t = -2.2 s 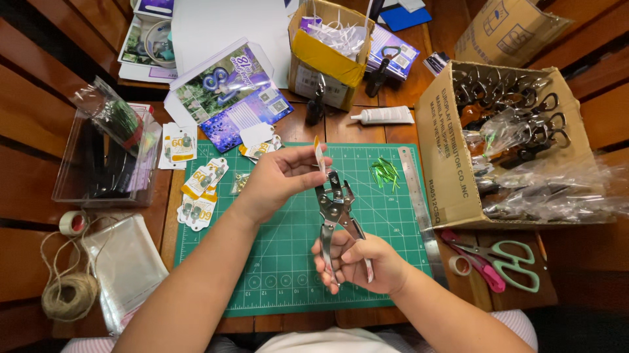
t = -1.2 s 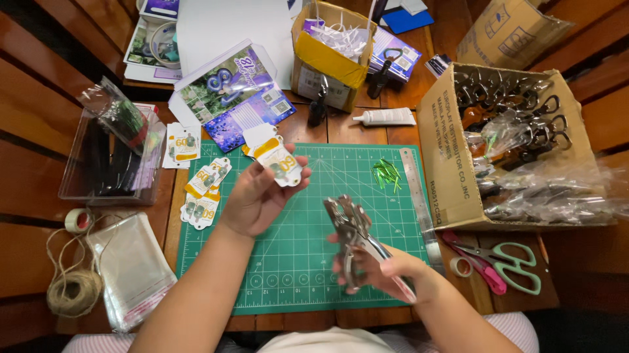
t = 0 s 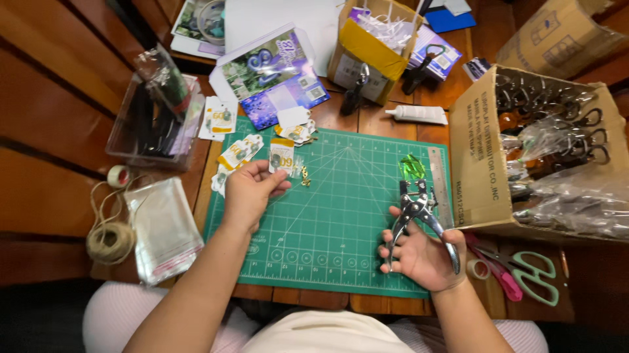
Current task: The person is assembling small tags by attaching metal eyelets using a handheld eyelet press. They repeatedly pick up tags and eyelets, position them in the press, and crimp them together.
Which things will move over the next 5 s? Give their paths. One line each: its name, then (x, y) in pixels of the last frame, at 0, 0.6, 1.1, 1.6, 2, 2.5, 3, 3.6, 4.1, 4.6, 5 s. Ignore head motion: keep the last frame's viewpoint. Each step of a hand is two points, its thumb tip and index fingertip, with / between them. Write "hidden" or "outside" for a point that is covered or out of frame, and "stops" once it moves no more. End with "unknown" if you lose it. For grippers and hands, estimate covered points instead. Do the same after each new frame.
metal eyelet press pliers: (418, 209) (412, 212) (411, 211) (410, 212) (409, 212) (409, 210) (409, 211) (425, 200) (436, 121) (424, 116) (423, 116)
white and orange paper tag: (282, 157) (219, 120) stops
white and orange paper tag: hidden hidden hidden hidden hidden (234, 217) (235, 224) (352, 170) (364, 125) (372, 126) (376, 131)
small stack of white and orange tags: (222, 181) (222, 181) (222, 181) (228, 184) (218, 203) (229, 222) (232, 202) stops
left hand: (284, 173)/(274, 162) (241, 144)/(228, 140) (240, 178)/(208, 169) (241, 181)/(216, 180) (233, 202)/(214, 215) (241, 232)/(241, 194) (243, 225)/(237, 217) (349, 163)/(346, 154) (373, 116)/(362, 123) (371, 113)/(371, 115) (378, 115)/(375, 118)
right hand: (447, 234)/(390, 210) (444, 234)/(387, 212) (441, 235)/(387, 213) (442, 235)/(387, 214) (441, 233)/(386, 212) (440, 230)/(383, 211) (450, 225)/(382, 212) (422, 242)/(402, 190) (450, 159)/(472, 103) (453, 132)/(460, 86) (458, 133)/(463, 89)

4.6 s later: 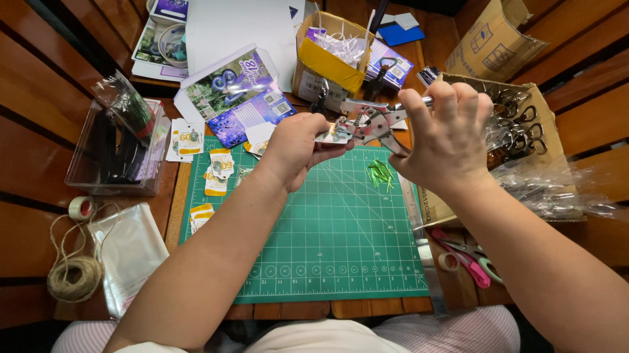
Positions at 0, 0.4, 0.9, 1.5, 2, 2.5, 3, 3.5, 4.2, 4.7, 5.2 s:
metal eyelet press pliers: (378, 122) (379, 122) (379, 120) (378, 120) (378, 118) (375, 122) (371, 128) (370, 130) (380, 146) (340, 202) (328, 205)
white and orange paper tag: (333, 134) (337, 138) (336, 137) (334, 136) (332, 134) (328, 136) (324, 140) (324, 143) (312, 148) (273, 173) (230, 164)
left hand: (331, 122)/(332, 124) (337, 123)/(335, 126) (335, 123)/(333, 126) (330, 121)/(328, 124) (330, 120)/(330, 121) (325, 123)/(327, 124) (324, 127)/(325, 127) (323, 128)/(325, 128) (311, 138)/(310, 139) (272, 168)/(265, 170) (228, 159)/(221, 153)
right hand: (406, 134)/(405, 92) (411, 134)/(408, 95) (420, 139)/(409, 100) (417, 135)/(412, 103) (421, 136)/(412, 102) (415, 139)/(413, 112) (413, 142)/(409, 121) (412, 146)/(408, 124) (385, 159)/(404, 139) (334, 229)/(354, 198) (306, 206)/(309, 185)

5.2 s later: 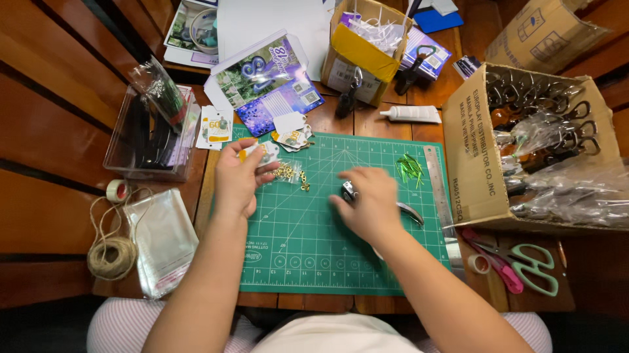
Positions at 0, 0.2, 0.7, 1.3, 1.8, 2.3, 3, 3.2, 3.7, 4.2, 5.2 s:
metal eyelet press pliers: (366, 201) (371, 198) (371, 198) (371, 198) (371, 198) (371, 198) (371, 198) (371, 198) (371, 198) (371, 197) (394, 181)
white and orange paper tag: (260, 153) (268, 157) (267, 156) (267, 158) (269, 158) (298, 158) (328, 160) (333, 160) (327, 163) (324, 170) (349, 154)
small gold eyelet: hidden hidden hidden hidden hidden hidden (341, 156) (345, 156) (340, 166) (336, 172) (363, 155)
left hand: (259, 149)/(252, 142) (274, 155)/(264, 147) (276, 153)/(267, 147) (277, 153)/(267, 152) (280, 153)/(269, 155) (307, 155)/(300, 150) (336, 155)/(334, 151) (339, 156)/(339, 152) (337, 158)/(332, 161) (333, 164)/(328, 169) (353, 148)/(348, 153)
right hand: (335, 199)/(339, 178) (311, 190)/(308, 187) (311, 188)/(309, 186) (306, 193)/(308, 190) (308, 191)/(308, 188) (329, 158)/(328, 155) (346, 153)/(344, 153) (348, 152)/(351, 145) (372, 197)/(390, 174) (367, 247)/(389, 192) (446, 207)/(389, 199)

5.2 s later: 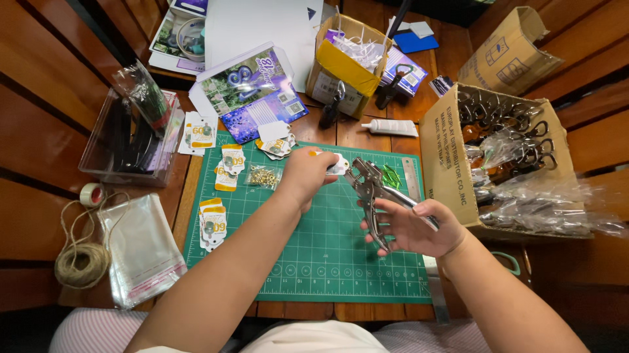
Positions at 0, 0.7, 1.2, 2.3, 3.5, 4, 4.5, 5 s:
metal eyelet press pliers: (371, 187) (369, 181) (369, 180) (368, 185) (345, 202) (354, 196) (358, 201) (355, 195)
left hand: (335, 158)/(330, 163) (342, 151)/(336, 157) (338, 151)/(332, 155) (338, 150)/(331, 155) (361, 207)/(359, 225) (355, 211)/(373, 219) (374, 226)/(369, 244) (374, 228)/(361, 226)
right hand: (421, 214)/(368, 207) (420, 203)/(365, 198) (419, 203)/(365, 197) (402, 223)/(359, 206) (358, 248)/(320, 232) (353, 247)/(318, 225) (354, 255)/(324, 247) (345, 256)/(331, 254)

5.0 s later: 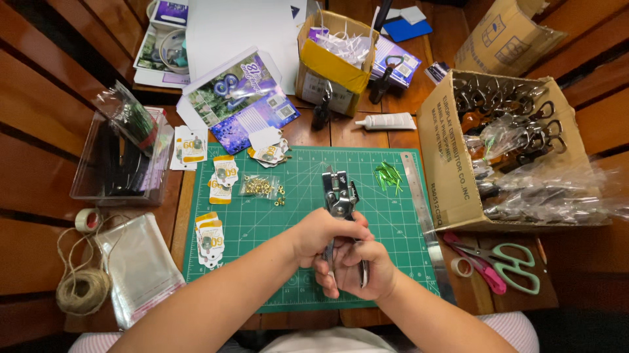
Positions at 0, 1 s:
left hand: (370, 233)/(357, 232) (305, 163)/(329, 195)
right hand: (344, 263)/(329, 263) (358, 265)/(328, 256)

